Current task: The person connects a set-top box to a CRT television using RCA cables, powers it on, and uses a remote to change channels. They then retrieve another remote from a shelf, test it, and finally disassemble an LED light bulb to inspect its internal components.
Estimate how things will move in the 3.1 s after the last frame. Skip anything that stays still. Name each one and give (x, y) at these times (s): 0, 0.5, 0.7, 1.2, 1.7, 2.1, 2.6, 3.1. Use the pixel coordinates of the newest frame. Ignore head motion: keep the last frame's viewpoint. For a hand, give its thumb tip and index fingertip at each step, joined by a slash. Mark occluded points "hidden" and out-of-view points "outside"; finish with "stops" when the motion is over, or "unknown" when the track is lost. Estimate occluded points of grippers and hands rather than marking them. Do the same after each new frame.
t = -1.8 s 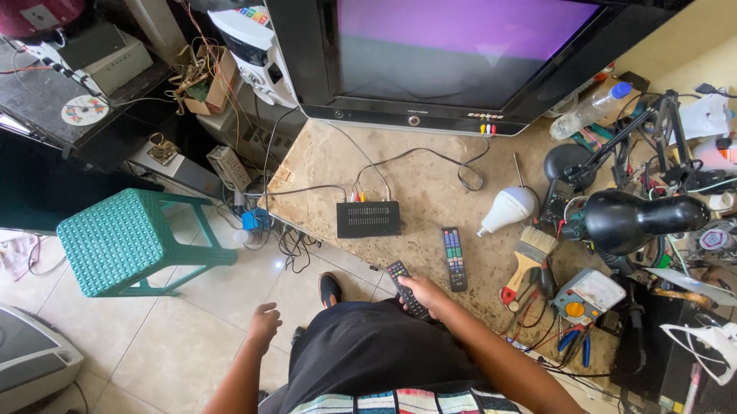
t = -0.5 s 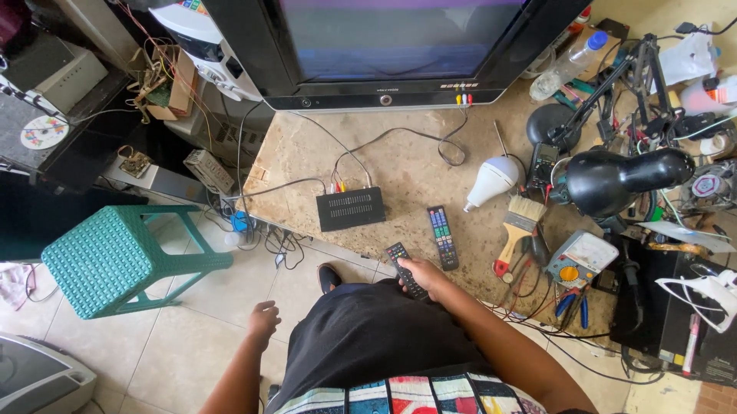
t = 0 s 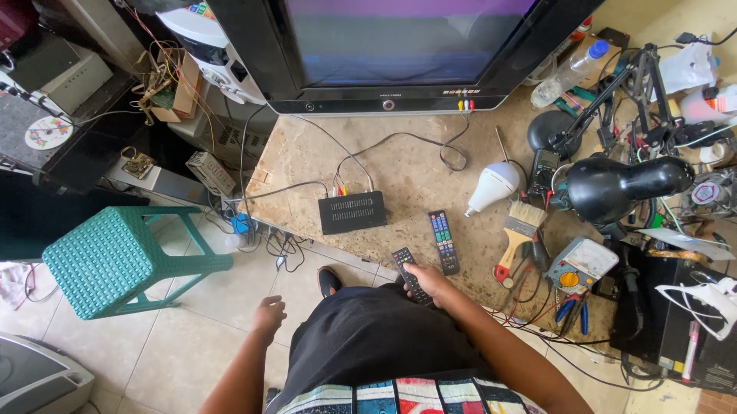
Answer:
black remote control: (411, 276) (414, 276) (416, 276) (418, 285) (409, 289) (398, 290) (390, 294) (393, 294)
black set-top box: (352, 212) (352, 212) (352, 212) (353, 210) (354, 210) (346, 203) (332, 184) (337, 193)
left hand: (281, 305)/(283, 300) (307, 285)/(305, 278) (330, 266)/(330, 251) (335, 240)/(337, 209) (329, 229)/(337, 198) (321, 221)/(331, 185) (305, 197)/(315, 166) (310, 208)/(322, 177)
right hand: (405, 265)/(402, 273) (406, 265)/(409, 276) (408, 272)/(412, 279) (415, 289)/(417, 292) (406, 297)/(407, 296) (394, 298)/(396, 299) (382, 296)/(383, 299) (385, 293)/(385, 294)

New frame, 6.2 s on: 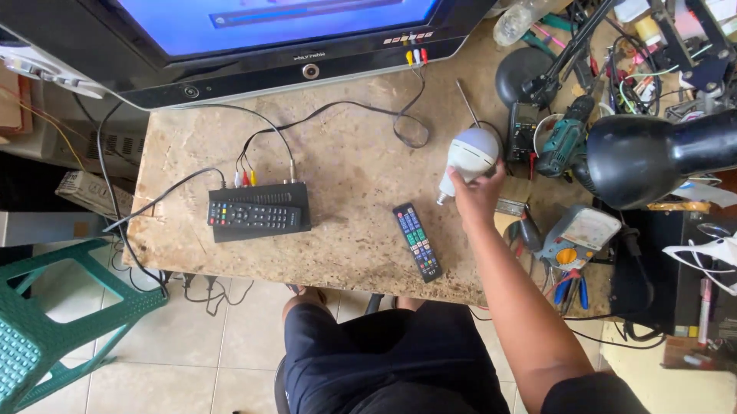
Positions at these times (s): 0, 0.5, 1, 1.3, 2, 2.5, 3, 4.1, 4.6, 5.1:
remote with blue and green buttons: (417, 241) (417, 241) (417, 241) (417, 241) (417, 241) (417, 241) (417, 241) (451, 207) (469, 222) (469, 222)
LED bulb dome with heat sink: (474, 151) (474, 167) (385, 292) (387, 328) outside (387, 399) (361, 255) (378, 276) stops
white LED bulb housing: (456, 179) (470, 190) (396, 299) (398, 329) (418, 406) (422, 365) (391, 210) (379, 206) stops
right hand: (444, 170)/(495, 163) (439, 193)/(495, 160) (386, 314)/(399, 264) (392, 336)/(400, 290) outside/(409, 381) (419, 379)/(414, 338) (404, 215)/(380, 194) (444, 220)/(453, 196) (384, 264)/(388, 239) (383, 280)/(390, 241)

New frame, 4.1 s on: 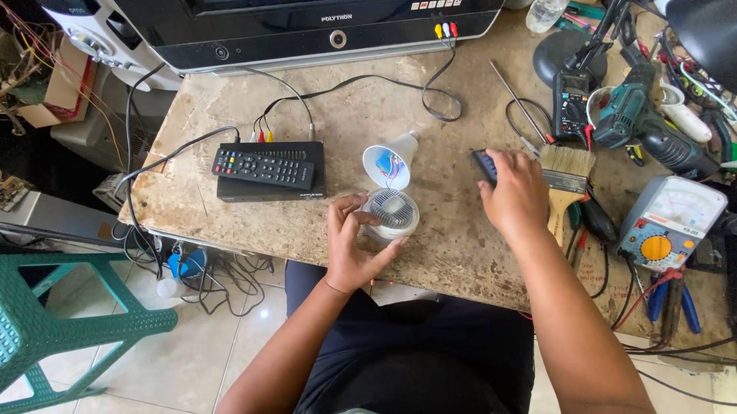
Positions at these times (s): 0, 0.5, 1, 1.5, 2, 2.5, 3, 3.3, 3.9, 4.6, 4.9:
remote with blue and green buttons: (486, 168) (512, 174) stops
LED bulb dome with heat sink: (390, 214) (390, 213) (394, 217) (392, 215) (390, 212) (388, 204) (390, 200) (391, 201) (390, 202) (382, 206) (373, 200)
white LED bulb housing: (390, 162) (390, 162) (390, 162) (390, 162) (390, 162) (390, 162) (390, 162) (390, 162) (390, 162) (408, 159) (423, 168)
left hand: (401, 238)/(370, 223) (415, 241)/(373, 196) (415, 245)/(384, 194) (411, 243)/(385, 193) (405, 243)/(376, 189) (391, 237)/(362, 186) (397, 234)/(370, 186) (395, 235)/(371, 188) (394, 237)/(369, 189) (394, 238)/(360, 181) (388, 230)/(350, 180)
right hand: (478, 187)/(488, 156) (401, 215)/(407, 192) (399, 235)/(410, 196) (397, 229)/(406, 189) (393, 227)/(407, 189) (427, 220)/(427, 190) (423, 223)/(419, 195) (424, 221)/(420, 195) (423, 221)/(420, 197) (431, 158)/(433, 154) (441, 145)/(438, 143)

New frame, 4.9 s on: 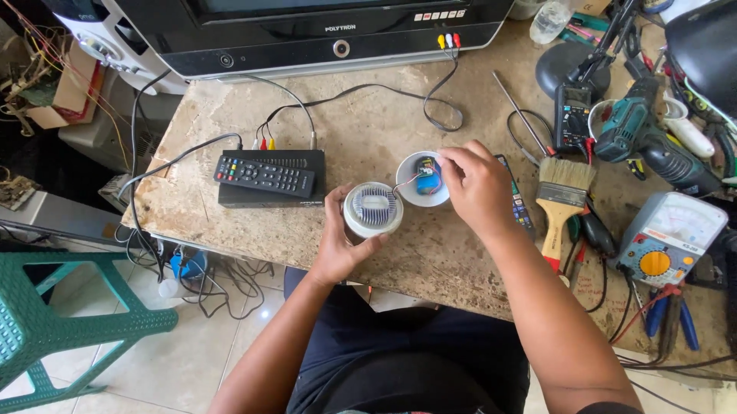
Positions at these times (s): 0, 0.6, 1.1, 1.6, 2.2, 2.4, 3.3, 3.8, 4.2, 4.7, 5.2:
LED bulb dome with heat sink: (373, 210) (375, 211) (375, 212) (378, 216) (392, 223) (389, 221) (389, 222) (390, 223) (395, 225) (394, 226) (423, 235)
white LED bulb housing: (424, 179) (429, 181) (429, 181) (437, 180) (445, 182) (443, 182) (441, 183) (437, 182) (437, 182) (443, 188) (483, 198)
left hand: (387, 240)/(352, 190) (388, 242)/(353, 191) (389, 243)/(354, 191) (385, 244)/(361, 192) (399, 256)/(376, 196) (397, 254)/(372, 195) (397, 255)/(374, 198) (392, 256)/(368, 202) (396, 259)/(375, 202) (398, 257)/(376, 200) (414, 259)/(403, 208)
right hand: (442, 158)/(439, 155) (446, 161)/(443, 156) (448, 161)/(445, 155) (458, 160)/(456, 155) (466, 167)/(477, 166) (463, 162)/(464, 159) (463, 197)/(465, 183) (428, 218)/(417, 205) (431, 199)/(425, 202) (451, 208)/(466, 201) (509, 185)/(505, 177)

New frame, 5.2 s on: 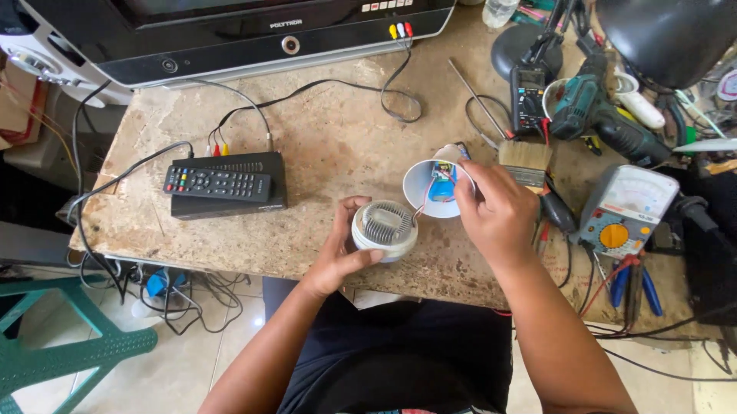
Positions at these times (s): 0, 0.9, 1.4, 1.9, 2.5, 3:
LED bulb dome with heat sink: (385, 229) (413, 231) (405, 231) (395, 229) (338, 216) (337, 223)
white LED bulb housing: (438, 186) (485, 196) (472, 194) (460, 192) (407, 221) (409, 228)
left hand: (377, 253)/(363, 203) (384, 218)/(415, 207) (372, 220)/(407, 210) (364, 222)/(395, 208) (348, 246)/(324, 187) (346, 256)/(321, 196)
right hand: (460, 171)/(455, 164) (521, 183)/(518, 183) (505, 182)/(502, 184) (492, 179)/(488, 181) (423, 227)/(425, 216) (413, 189)/(427, 197)

